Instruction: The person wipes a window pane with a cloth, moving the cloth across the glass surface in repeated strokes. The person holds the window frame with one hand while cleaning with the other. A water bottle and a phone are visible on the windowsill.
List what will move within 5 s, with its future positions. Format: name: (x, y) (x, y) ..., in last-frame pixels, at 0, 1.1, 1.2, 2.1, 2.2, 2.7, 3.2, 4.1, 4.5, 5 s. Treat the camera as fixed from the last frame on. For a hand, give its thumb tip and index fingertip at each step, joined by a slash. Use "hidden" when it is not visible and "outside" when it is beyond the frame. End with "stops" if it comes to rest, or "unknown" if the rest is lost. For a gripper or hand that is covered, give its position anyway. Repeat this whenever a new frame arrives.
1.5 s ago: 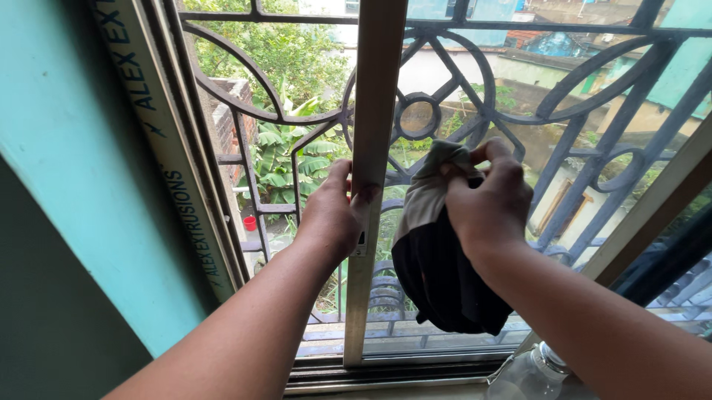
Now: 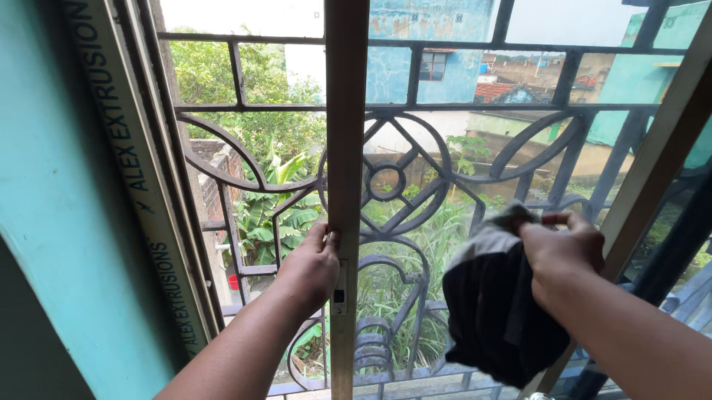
green, grey and black cloth: (501, 298) (432, 293) (441, 289) (494, 274) (494, 268) (449, 256) (450, 250) (511, 275) (482, 258) (413, 247)
left hand: (334, 232)/(333, 226) (334, 231)/(332, 228) (335, 231)/(332, 229) (352, 249)/(318, 237) (351, 247)/(320, 237) (363, 231)/(330, 235) (372, 176)/(338, 188) (353, 173)/(341, 186) stops
right hand: (524, 232)/(538, 224) (393, 215)/(400, 202) (407, 213)/(414, 199) (503, 208)/(521, 199) (500, 199)/(519, 195) (455, 177)/(473, 178) (441, 177)/(454, 169) (537, 211)/(558, 204) (506, 190)/(527, 183) (414, 165)/(433, 153)

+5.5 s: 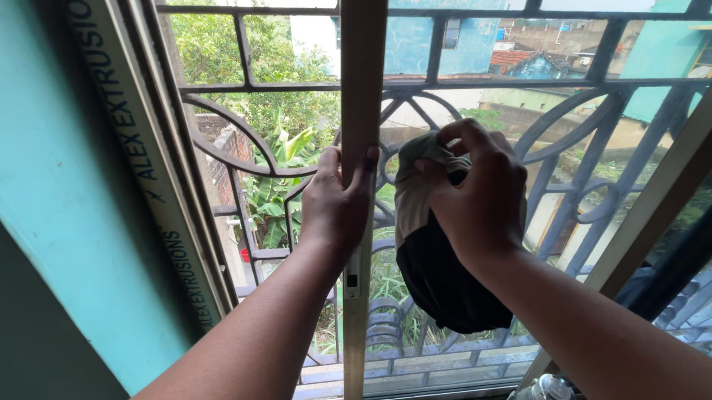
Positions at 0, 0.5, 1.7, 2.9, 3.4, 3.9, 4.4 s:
green, grey and black cloth: (439, 244) (520, 235) (494, 286) (406, 293) (401, 352) (458, 319) (478, 315)
left hand: (376, 150)/(352, 159) (391, 166)/(348, 169) (387, 186)/(351, 169) (362, 259)/(347, 239) (358, 262)/(344, 244) stops
right hand: (421, 161)/(445, 140) (534, 151)/(564, 143) (523, 248)/(504, 253) (398, 229)/(414, 219) (378, 285)/(393, 272) (465, 250)/(482, 247) (505, 249)/(526, 251)

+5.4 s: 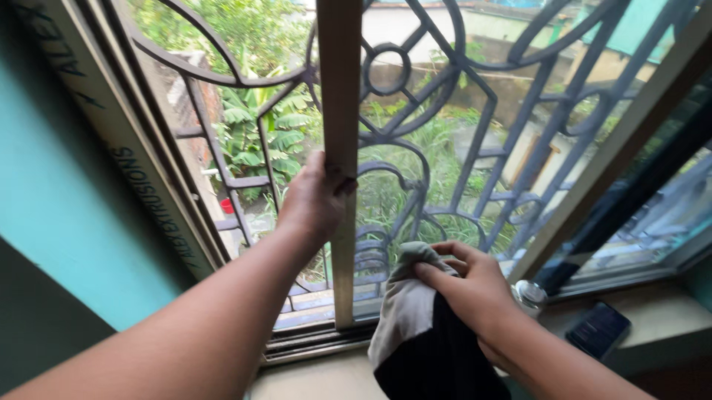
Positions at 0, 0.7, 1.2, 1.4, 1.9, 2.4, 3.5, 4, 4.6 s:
green, grey and black cloth: (423, 331) (527, 386) outside outside outside outside (658, 381) (646, 339) (611, 313)
left hand: (353, 183)/(334, 163) (523, 301)/(496, 330) (608, 362)/(596, 364) (650, 362)/(647, 368) (624, 342)/(608, 367) (641, 360)/(625, 384) (694, 310)/(652, 306) (650, 237)/(633, 270) (464, 213)/(452, 202)
right hand: (419, 265)/(421, 251) (545, 353)/(529, 311) outside/(610, 347) outside/(607, 358) outside/(663, 380) outside/(671, 361) (710, 367)/(658, 358) (684, 278)/(632, 287) (635, 266)/(602, 278)

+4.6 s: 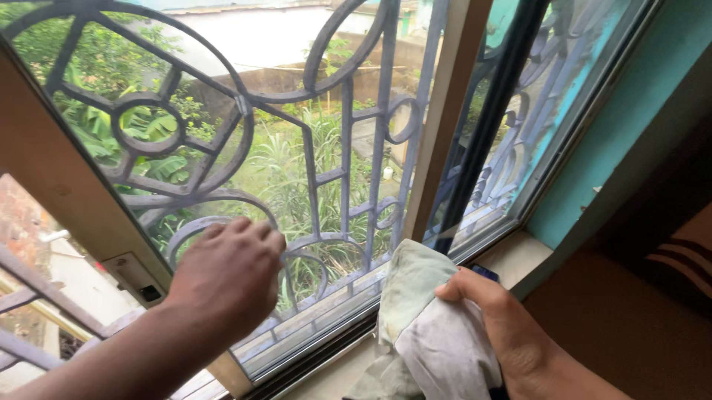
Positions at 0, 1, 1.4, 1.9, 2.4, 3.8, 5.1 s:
green, grey and black cloth: (434, 333) (446, 347) (434, 350) (406, 257) (319, 188) (363, 217) (357, 198)
metal-framed sliding window pane: (295, 122) (254, 144) (207, 157) (192, 140) stops
left hand: (281, 270)/(271, 257) (145, 375)/(135, 346) outside/(47, 393) (277, 154)/(280, 187) (263, 149)/(266, 186) (258, 173)/(237, 209) (279, 244)/(272, 214)
right hand: (440, 281)/(425, 293) (460, 300)/(450, 312) (445, 302)/(432, 307) (394, 177)/(413, 163) (278, 82)/(306, 65) (385, 143)/(393, 149) (375, 124)/(391, 127)

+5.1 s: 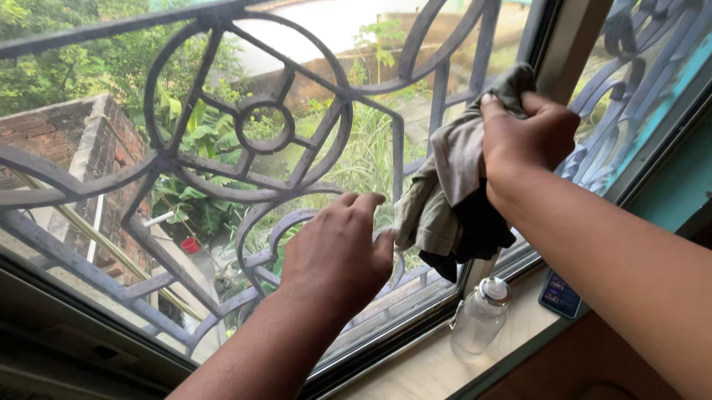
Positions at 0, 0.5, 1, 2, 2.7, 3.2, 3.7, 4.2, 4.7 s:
green, grey and black cloth: (458, 183) (444, 236) (449, 213) (451, 163) (449, 227) (441, 236) (430, 188) (424, 197) (427, 257)
left hand: (390, 234)/(377, 202) (378, 245)/(378, 209) (383, 245)/(385, 204) (368, 191)/(361, 206) (316, 185)/(338, 244) (306, 188)/(340, 248) (293, 192)/(329, 256) (309, 190)/(340, 248) (312, 193)/(340, 244)
right hand: (488, 98)/(505, 101) (478, 174)/(484, 181) (486, 140)/(492, 141) (481, 60)/(501, 56) (482, 164)/(489, 164) (467, 169)/(474, 172) (445, 99)/(461, 99) (439, 117)/(462, 111) (449, 195)/(448, 202)

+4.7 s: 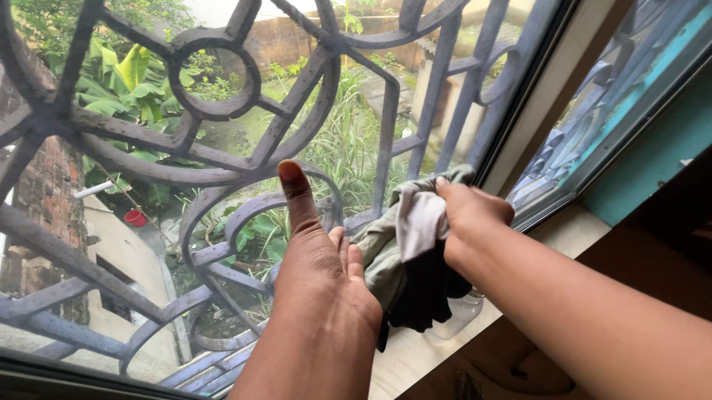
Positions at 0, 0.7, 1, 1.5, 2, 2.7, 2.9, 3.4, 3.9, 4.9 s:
green, grey and black cloth: (414, 250) (466, 183) (500, 129) (499, 153) (455, 212) (434, 233) (449, 205) (479, 166) (450, 208) (414, 247)
left hand: (282, 174)/(315, 237) (284, 170)/(304, 234) (285, 168)/(302, 245) (287, 171)/(289, 238) (289, 176)/(287, 242) (287, 174)/(296, 239) (286, 166)/(291, 241) (293, 165)/(300, 246) (283, 177)/(292, 244) (296, 181)/(318, 246)
right hand: (441, 180)/(440, 187) (507, 91)/(496, 98) (558, 0)/(553, 3) (539, 57)/(550, 55) (490, 140)/(493, 146) (468, 156)/(469, 163) (486, 118)/(485, 120) (513, 58)/(523, 51) (478, 127)/(487, 125) (441, 179)/(443, 188)

